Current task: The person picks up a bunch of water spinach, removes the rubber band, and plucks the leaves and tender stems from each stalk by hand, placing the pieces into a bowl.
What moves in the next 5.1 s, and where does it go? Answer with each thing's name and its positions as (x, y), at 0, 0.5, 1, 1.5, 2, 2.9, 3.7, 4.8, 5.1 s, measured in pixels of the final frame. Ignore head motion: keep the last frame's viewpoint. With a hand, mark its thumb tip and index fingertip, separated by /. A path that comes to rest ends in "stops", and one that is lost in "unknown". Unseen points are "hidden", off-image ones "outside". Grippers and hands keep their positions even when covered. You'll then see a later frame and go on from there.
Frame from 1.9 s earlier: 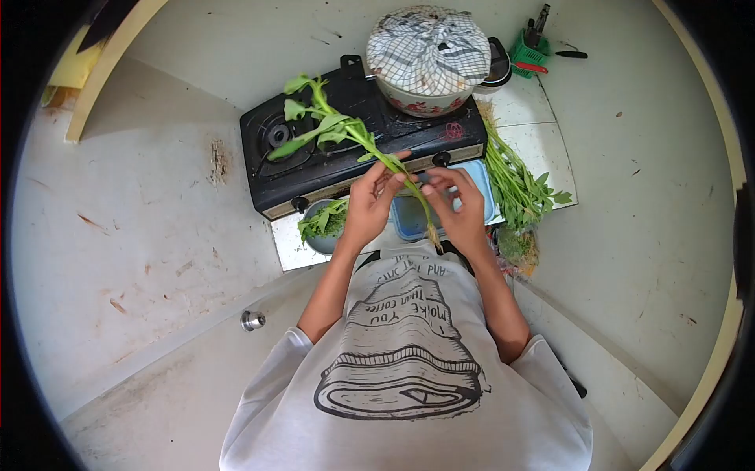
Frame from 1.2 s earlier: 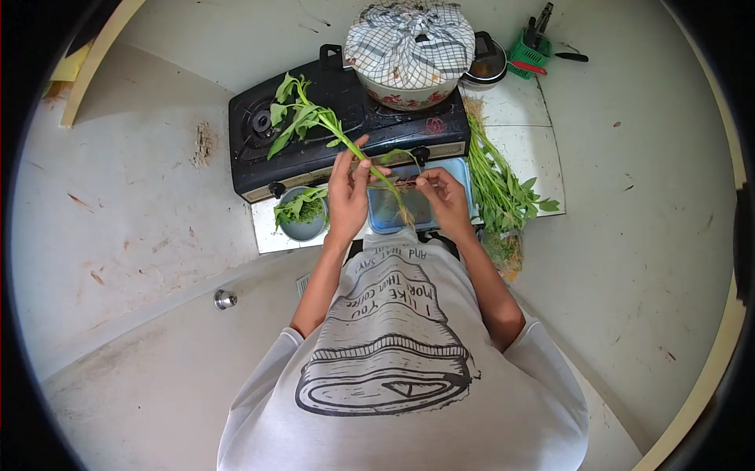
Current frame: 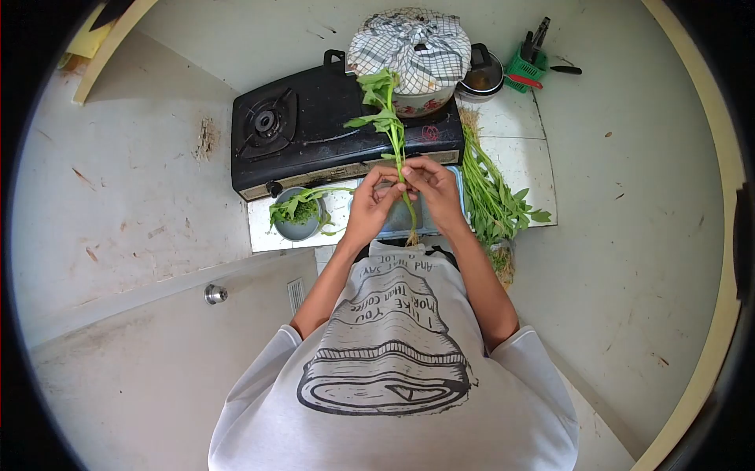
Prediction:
water spinach stalk: (399, 162) (373, 162) (386, 171) (407, 169) (394, 168) (397, 171) (409, 178) (395, 168) (401, 177)
left hand: (404, 187)/(403, 175) (387, 189)/(383, 177) (388, 199)/(388, 188) (395, 184)/(406, 184) (384, 181)/(395, 183) (389, 185)/(397, 183) (401, 195)/(402, 190) (390, 184)/(394, 177) (393, 187)/(399, 185)
right hand: (407, 170)/(403, 168) (418, 191)/(417, 191) (448, 206)/(454, 207) (432, 193)/(430, 184) (416, 192)/(416, 188) (454, 198)/(452, 187) (407, 180)/(411, 181) (446, 213)/(450, 218) (451, 195)/(453, 198)

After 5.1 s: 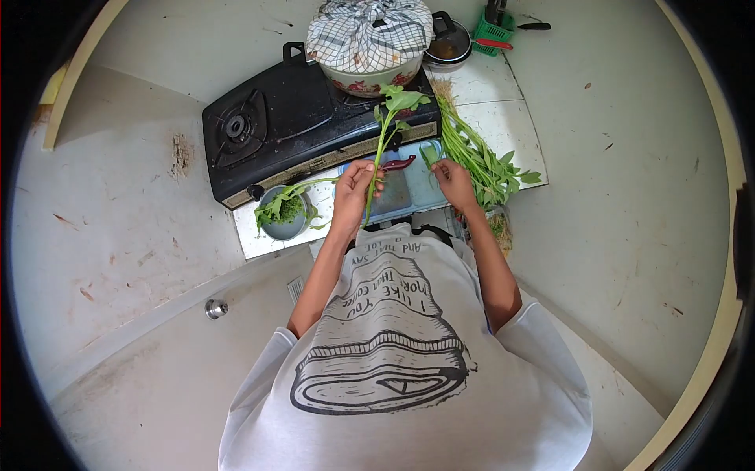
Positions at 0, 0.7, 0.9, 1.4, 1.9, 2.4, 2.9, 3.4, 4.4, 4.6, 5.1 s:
water spinach stalk: (379, 157) (378, 160) (376, 157) (375, 159) (358, 159) (374, 165) (375, 167) (381, 164) (379, 171) (377, 175) (379, 182)
left hand: (371, 168)/(378, 165) (370, 168)/(377, 162) (367, 167)/(374, 161) (375, 165)/(381, 164) (358, 160)/(362, 155) (371, 166)/(378, 162) (372, 169)/(378, 163) (381, 160)/(389, 159) (382, 166)/(386, 161) (380, 169)/(383, 166) (383, 178)/(388, 173)
right hand: (434, 168)/(437, 170) (429, 194)/(431, 183) (433, 188)/(437, 176) (393, 158)/(391, 147) (385, 175)/(385, 169) (445, 175)/(441, 171) (443, 190)/(444, 186) (403, 159)/(401, 148) (416, 157)/(411, 154) (440, 164)/(436, 160) (440, 181)/(434, 174)

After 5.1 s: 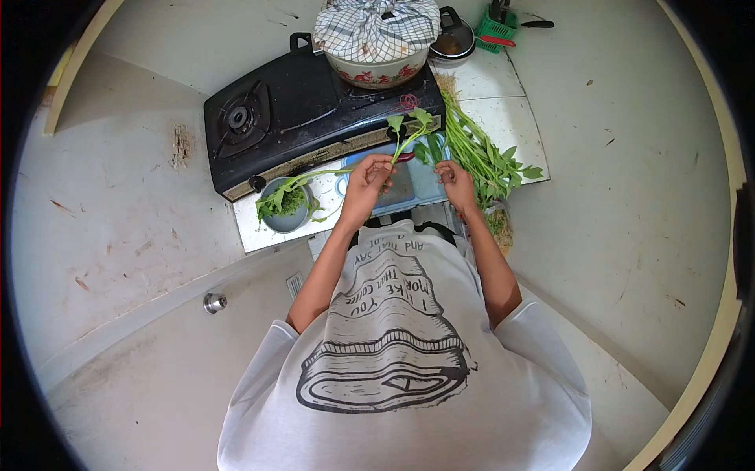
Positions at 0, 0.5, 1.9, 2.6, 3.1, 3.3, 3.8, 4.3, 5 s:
water spinach stalk: (386, 171) (383, 171) (367, 158) (369, 166) stops
left hand: (389, 167)/(394, 162) (387, 167)/(391, 162) (367, 150)/(370, 146) (368, 157)/(373, 157) (368, 160)/(372, 160) (367, 161)/(371, 160) (364, 165)/(370, 164) stops
right hand: (444, 174)/(438, 167) (447, 181)/(454, 179) (412, 179)/(418, 179) (446, 172)/(453, 174) (438, 163)/(446, 153) (432, 161)/(437, 150) (432, 172)/(438, 162) (428, 173)/(432, 155) (429, 170)/(431, 154)

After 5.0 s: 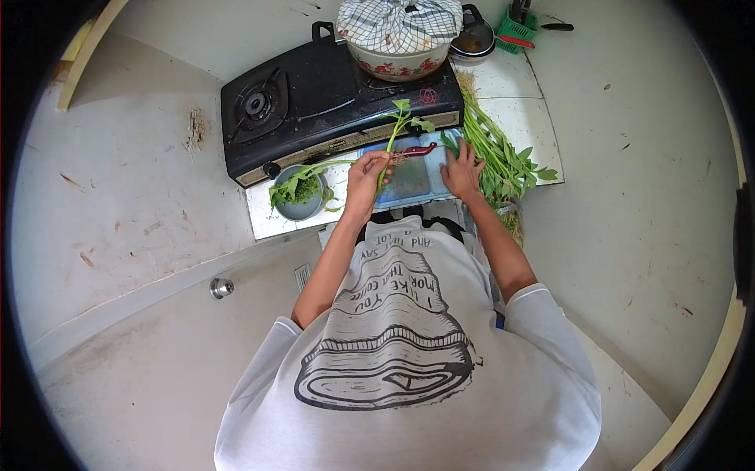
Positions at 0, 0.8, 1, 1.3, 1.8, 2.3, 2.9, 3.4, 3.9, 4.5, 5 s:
water spinach stalk: (387, 161) (371, 160) (370, 158) (384, 150) (407, 155) (415, 161) (414, 167) (412, 164) (400, 160) (380, 156) (388, 145)
left hand: (386, 158)/(390, 156) (369, 156)/(373, 154) (370, 153)/(374, 151) (384, 146)/(389, 142) (408, 150)/(412, 145) (421, 154)/(423, 152) (419, 164)/(420, 160) (418, 160)/(418, 156) (407, 157)/(407, 156) (388, 155)/(389, 152) (396, 145)/(399, 143)
right hand: (446, 165)/(449, 150) (410, 153)/(411, 142) (417, 153)/(416, 143) (422, 138)/(421, 128) (423, 146)/(424, 139) (432, 153)/(429, 154) (423, 163)/(429, 165) (425, 163)/(427, 159) (442, 156)/(443, 158) (460, 167)/(459, 159) (443, 152)/(444, 140)

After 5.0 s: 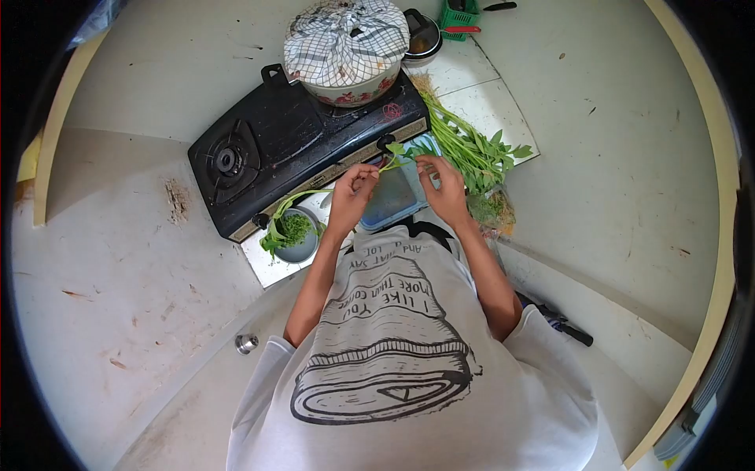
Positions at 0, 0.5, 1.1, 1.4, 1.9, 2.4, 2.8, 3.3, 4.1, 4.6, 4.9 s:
water spinach stalk: (369, 178) (377, 188) (369, 198) (365, 186) (370, 188) (382, 184) (402, 179) (406, 182) (365, 187) (338, 222) (343, 216)
left hand: (376, 176)/(379, 173) (387, 187)/(389, 188) (384, 202)/(386, 202) (378, 187)/(381, 187) (382, 186)/(383, 181) (393, 183)/(395, 175) (411, 178)/(412, 170) (420, 179)/(422, 174) (356, 159)/(358, 155) (271, 235)/(273, 231) (298, 239)/(296, 233)
right hand: (422, 171)/(420, 159) (413, 181)/(408, 174) (398, 205)/(398, 200) (422, 167)/(424, 167) (440, 178)/(437, 172) (443, 177)/(443, 171) (443, 162)/(439, 152) (446, 167)/(444, 162) (416, 196)/(407, 181) (389, 208)/(393, 206) (387, 192)/(387, 188)

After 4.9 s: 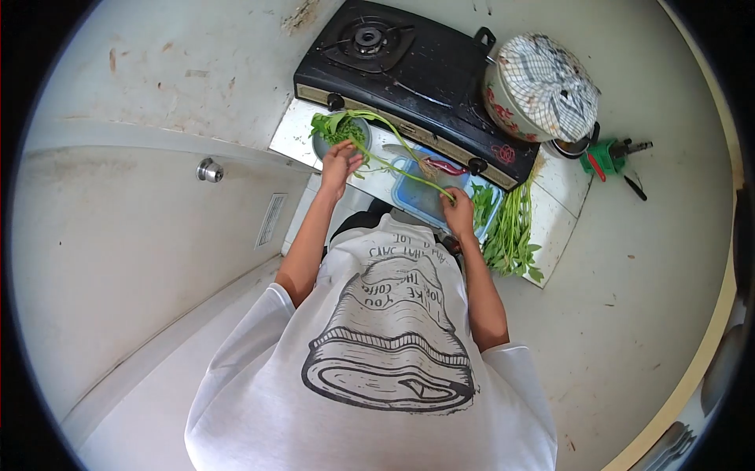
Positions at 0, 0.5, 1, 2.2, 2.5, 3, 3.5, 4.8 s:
water spinach stalk: (399, 172) (388, 162) stops
water spinach stalk: (377, 117) (377, 117) (379, 110) (389, 104) (414, 120) (489, 168) (489, 172) (494, 191)
left hand: (350, 147)/(351, 141) (359, 153)/(366, 153) (348, 148)/(356, 150) (383, 136)/(384, 130) (412, 147)/(412, 140) (478, 183)/(481, 176) (487, 191)/(491, 183) (494, 201)/(498, 197)
right hand: (443, 195)/(446, 192) (417, 173)/(417, 160) (398, 145)/(391, 136) (387, 128)/(391, 123) (417, 151)/(417, 151) (478, 185)/(480, 181) (488, 211)/(491, 209) (498, 213)/(509, 206)

